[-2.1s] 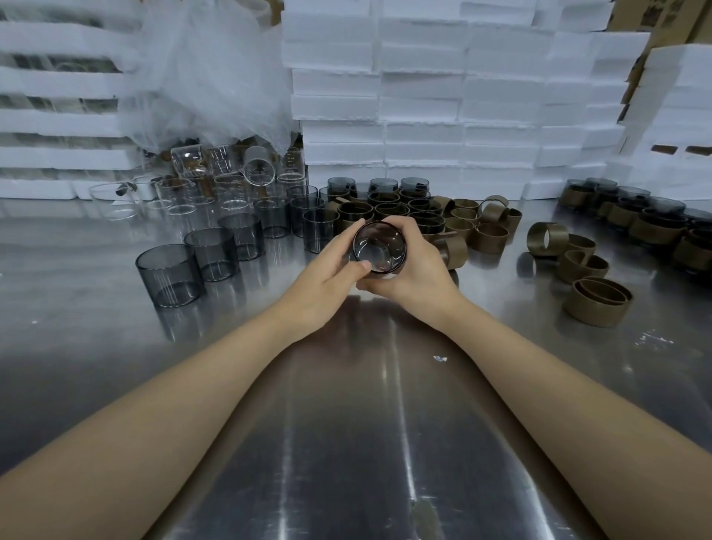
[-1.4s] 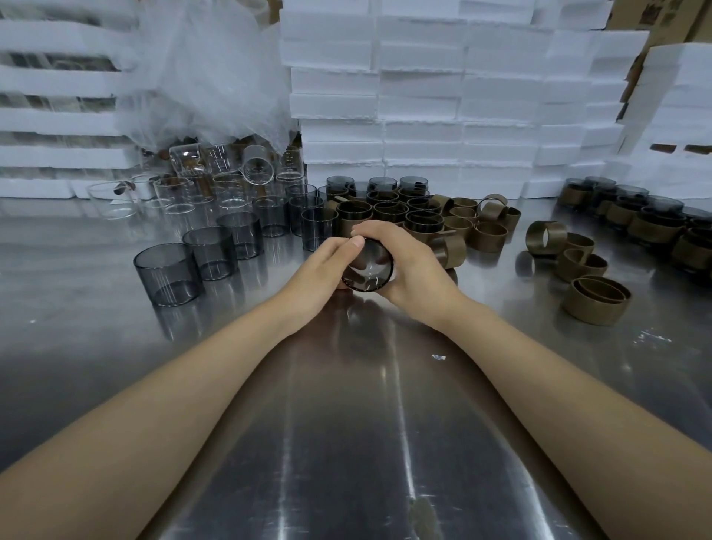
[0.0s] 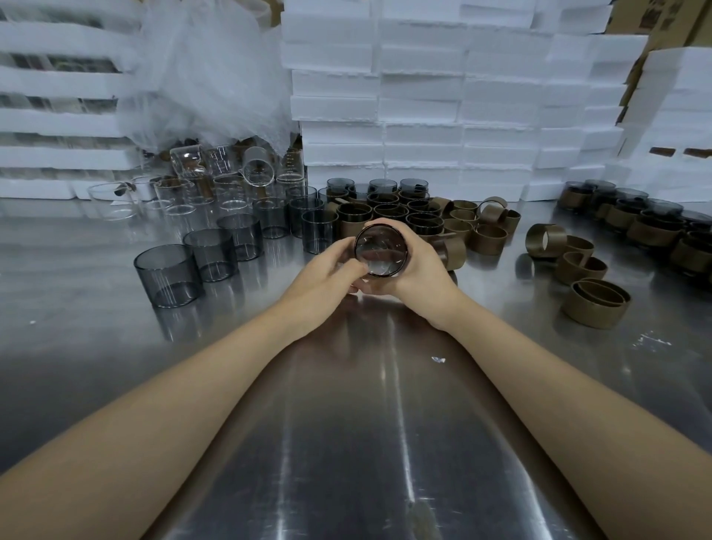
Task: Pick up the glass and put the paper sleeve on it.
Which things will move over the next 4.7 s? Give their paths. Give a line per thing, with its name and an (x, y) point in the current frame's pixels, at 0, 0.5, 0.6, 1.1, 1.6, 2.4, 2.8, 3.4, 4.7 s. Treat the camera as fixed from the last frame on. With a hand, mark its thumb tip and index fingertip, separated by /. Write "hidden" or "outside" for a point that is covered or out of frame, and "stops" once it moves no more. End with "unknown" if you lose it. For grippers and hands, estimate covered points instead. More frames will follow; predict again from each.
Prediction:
smoky ribbed glass: (380, 252) (377, 248) (371, 255) (366, 255) (355, 260) (369, 256) (373, 253) (370, 245) (365, 256)
left hand: (367, 262)/(380, 246) (392, 270)/(354, 205) (393, 275)/(353, 204) (367, 251)/(371, 228) (387, 277)/(374, 237) (352, 227)/(370, 221) (378, 248)/(362, 203) (367, 231)/(389, 250) (386, 253)/(376, 254)
right hand: (360, 288)/(366, 229) (386, 223)/(351, 242) (382, 226)/(341, 256) (375, 226)/(336, 270) (368, 239)/(338, 274) (346, 283)/(355, 261) (356, 286)/(374, 262) (376, 281)/(376, 210) (353, 288)/(357, 227)

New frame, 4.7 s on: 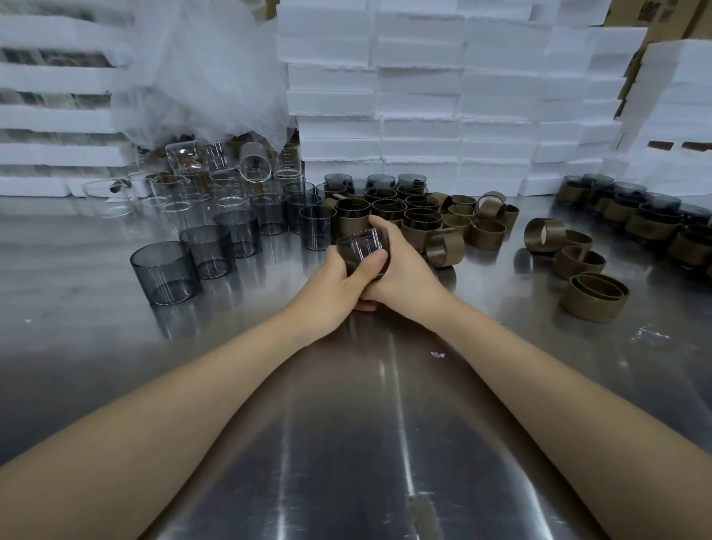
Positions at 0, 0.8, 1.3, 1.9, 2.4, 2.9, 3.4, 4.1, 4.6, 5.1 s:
smoky ribbed glass: (364, 252) (363, 235) (363, 247) (361, 253) (363, 252) (368, 250) (373, 252) (374, 247) (368, 252) (375, 257)
brown paper sleeve: (445, 247) (445, 247) (445, 247) (417, 256) (417, 224) (382, 234) (374, 245) (376, 240) (369, 248) (377, 254)
left hand: (385, 248)/(375, 249) (329, 218)/(370, 236) (363, 236)/(361, 214) (352, 237)/(367, 238) (359, 243)/(362, 224) (369, 236)/(363, 217) (368, 251)/(358, 213) (379, 257)/(386, 222) (355, 273)/(380, 240) (358, 271)/(376, 239)
right hand: (352, 284)/(356, 222) (363, 232)/(375, 210) (378, 224)/(362, 233) (422, 249)/(409, 244) (439, 223)/(447, 235) (398, 237)/(418, 266) (391, 241)/(369, 224) (390, 232)/(374, 251) (387, 237)/(363, 236) (374, 240)/(385, 247)

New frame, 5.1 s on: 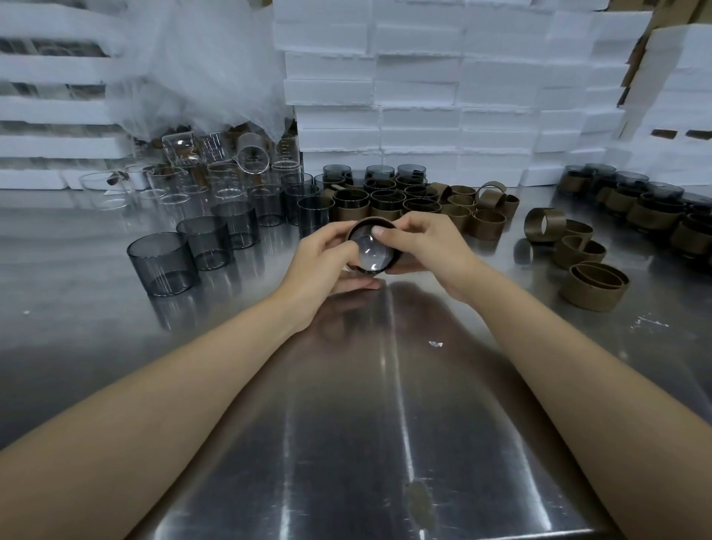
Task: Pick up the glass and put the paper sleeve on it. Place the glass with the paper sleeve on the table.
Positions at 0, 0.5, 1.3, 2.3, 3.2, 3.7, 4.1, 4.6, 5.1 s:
smoky ribbed glass: (373, 247) (387, 229) (387, 222) (368, 237) (400, 236) (399, 230) (391, 223) (382, 210) (382, 210)
brown paper sleeve: (374, 244) (387, 226) (387, 227) (368, 240) (396, 244) (396, 235) (392, 231) (384, 222) (384, 222)
smoky ribbed glass: (237, 224) (237, 224) (237, 224) (237, 224) (237, 224) (229, 216) (253, 220) (318, 235) (371, 237)
left hand: (356, 261)/(374, 228) (370, 225)/(372, 209) (362, 217)/(378, 209) (360, 273)/(360, 207) (283, 254)/(276, 222) (279, 254)/(267, 240) (289, 256)/(282, 236) (327, 254)/(336, 253) (358, 246)/(363, 209)
right hand: (372, 230)/(383, 236) (399, 188)/(360, 215) (399, 188)/(377, 202) (392, 218)/(360, 224) (394, 230)/(400, 216) (394, 245)/(385, 238) (394, 254)/(392, 235) (383, 266)/(379, 240) (362, 275)/(378, 224)

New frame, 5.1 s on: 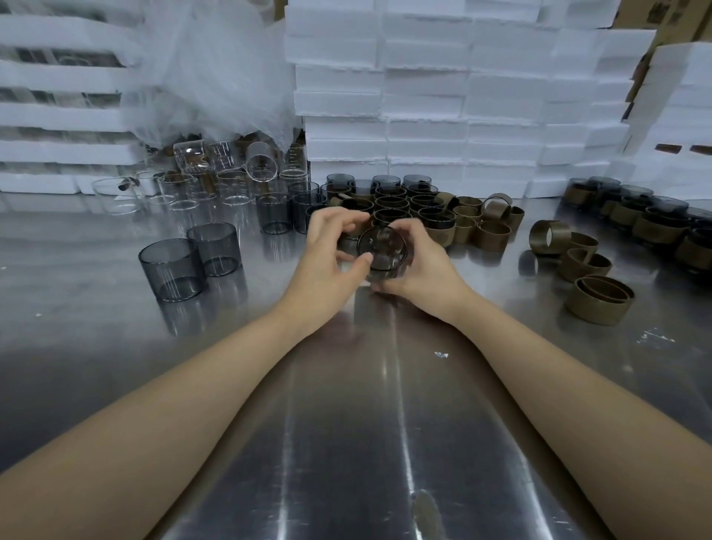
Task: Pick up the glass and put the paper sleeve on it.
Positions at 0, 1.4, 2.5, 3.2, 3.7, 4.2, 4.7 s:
smoky ribbed glass: (382, 249) (371, 260) (380, 251) (385, 251) (377, 233) (367, 241) (361, 243)
left hand: (365, 256)/(371, 219) (367, 230)/(356, 243) (390, 273)/(370, 238) (360, 241)/(372, 228) (385, 244)/(371, 202) (372, 233)/(373, 212) (395, 259)/(373, 224)
right hand: (369, 285)/(385, 234) (362, 278)/(367, 229) (366, 288)/(383, 235) (374, 286)/(393, 234) (391, 213)/(351, 245) (380, 220)/(347, 252) (375, 224)/(337, 263)

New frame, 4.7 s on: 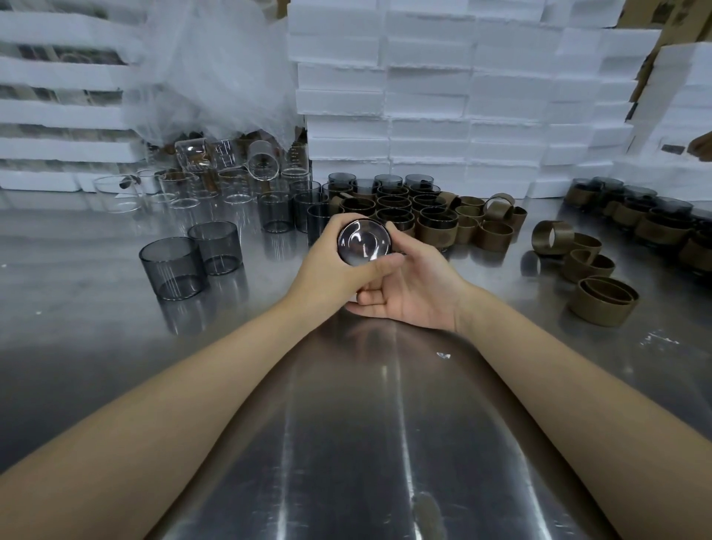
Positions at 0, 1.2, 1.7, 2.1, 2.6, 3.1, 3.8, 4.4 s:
smoky ribbed glass: (364, 243) (366, 242) (384, 241) (377, 273) (355, 268) (347, 231) (380, 246) (381, 245)
left hand: (397, 259)/(375, 223) (374, 226)/(374, 206) (369, 232)/(385, 204) (386, 240)/(348, 193) (319, 216)/(369, 239) (376, 229)/(367, 238) (384, 247)/(368, 239) (385, 252)/(385, 249)
right hand: (377, 224)/(339, 263) (378, 230)/(342, 261) (358, 267)/(369, 246) (356, 295)/(372, 260) (347, 307)/(343, 252) (366, 280)/(368, 194) (364, 264)/(386, 219) (371, 290)/(368, 274)

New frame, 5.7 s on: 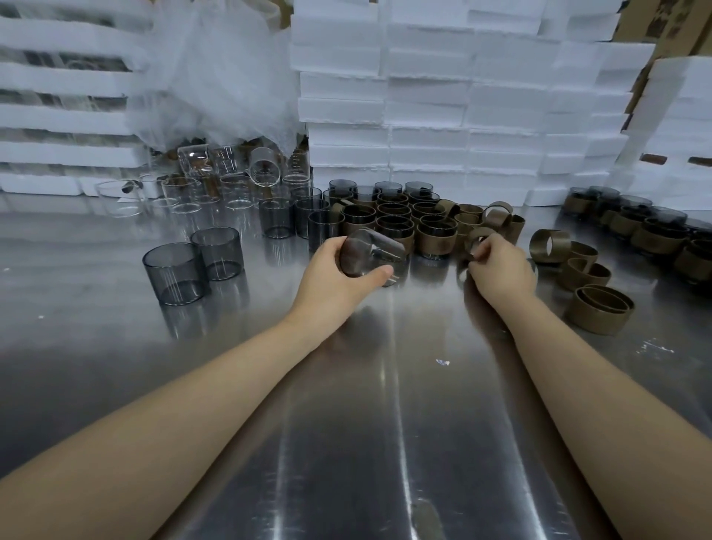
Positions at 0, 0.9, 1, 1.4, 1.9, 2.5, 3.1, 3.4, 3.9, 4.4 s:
smoky ribbed glass: (373, 257) (373, 271) (373, 271) (378, 271) (370, 265) (369, 265) (371, 266) (371, 267) (376, 273) (377, 256)
brown paper sleeve: (481, 243) (419, 233) (395, 258) (387, 263) (379, 254) (379, 253) (385, 255) (387, 255) (390, 259) (383, 240)
left hand: (388, 267)/(364, 243) (384, 303)/(386, 243) (385, 302)/(385, 241) (408, 270)/(393, 240) (377, 252)/(373, 240) (378, 259)/(376, 240) (373, 275)/(374, 241) (376, 280)/(376, 244) (380, 281)/(381, 252) (376, 234)/(393, 237)
right hand: (478, 263)/(476, 257) (439, 221)/(424, 211) (401, 235)/(399, 230) (390, 239)/(378, 232) (386, 232)/(376, 230) (395, 245)/(362, 238) (399, 247)/(366, 238) (399, 246)/(367, 235) (400, 247)/(377, 237) (397, 220)/(366, 230)

